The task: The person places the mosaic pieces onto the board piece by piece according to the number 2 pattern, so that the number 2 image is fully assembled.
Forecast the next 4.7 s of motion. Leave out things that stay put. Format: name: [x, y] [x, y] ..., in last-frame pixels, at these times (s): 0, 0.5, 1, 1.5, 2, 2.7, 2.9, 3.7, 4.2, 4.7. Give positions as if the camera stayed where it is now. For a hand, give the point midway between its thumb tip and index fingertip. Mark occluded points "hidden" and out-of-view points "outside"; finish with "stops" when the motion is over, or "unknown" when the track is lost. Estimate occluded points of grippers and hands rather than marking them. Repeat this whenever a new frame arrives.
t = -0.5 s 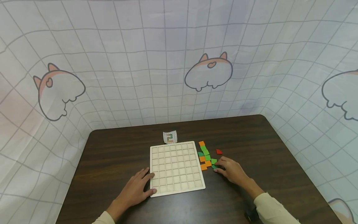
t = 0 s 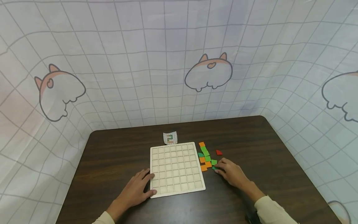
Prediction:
dark green quarter-circle tile: [214, 168] [215, 168] [216, 168] [216, 169] [216, 168] [211, 163] [207, 162] [197, 156] [194, 155] [189, 154]
right hand: [213, 167] [212, 166] [212, 167] [211, 168] [211, 167] [207, 163] [203, 161] [195, 155] [191, 154] [188, 153]

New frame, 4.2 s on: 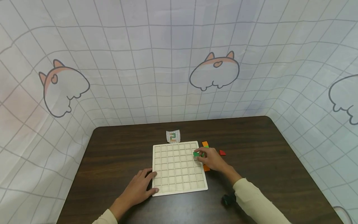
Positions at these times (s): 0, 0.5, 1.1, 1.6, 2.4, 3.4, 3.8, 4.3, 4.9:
dark green quarter-circle tile: [196, 154] [192, 153] [188, 152] [187, 152] [184, 152] stops
right hand: [194, 153] [190, 152] [186, 151] [185, 151] [182, 152] stops

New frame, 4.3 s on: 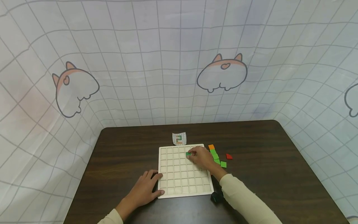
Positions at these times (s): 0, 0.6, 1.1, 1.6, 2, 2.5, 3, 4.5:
right hand: [186, 153] [186, 153] [187, 153] [189, 153] [198, 154] [208, 157] [217, 160] [221, 163]

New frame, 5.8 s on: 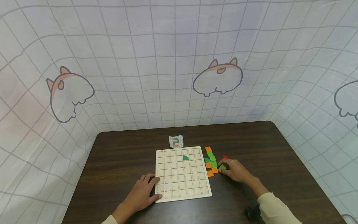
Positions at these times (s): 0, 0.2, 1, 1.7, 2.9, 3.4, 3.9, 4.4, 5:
light green square tile: [222, 167] [222, 167] [218, 165] [212, 164] [204, 163] [199, 162] [196, 161] [193, 161] [189, 160]
right hand: [216, 166] [217, 166] [214, 164] [209, 163] [201, 161] [198, 160] [194, 159] [191, 159] [188, 158]

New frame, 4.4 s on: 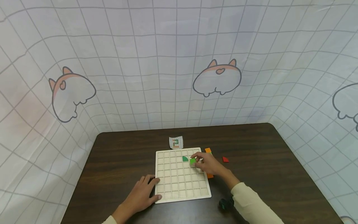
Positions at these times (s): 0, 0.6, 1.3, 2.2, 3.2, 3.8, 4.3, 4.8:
light green square tile: [192, 162] [189, 160] [185, 159] [182, 159] [181, 158] stops
right hand: [191, 160] [188, 159] [184, 157] [181, 157] [180, 156] stops

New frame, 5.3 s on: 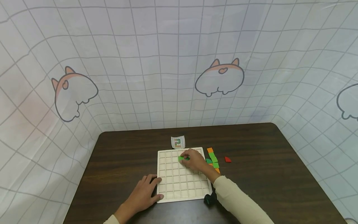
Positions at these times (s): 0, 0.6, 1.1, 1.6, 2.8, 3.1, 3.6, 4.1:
right hand: [180, 157] [183, 155] [192, 152] [205, 148] stops

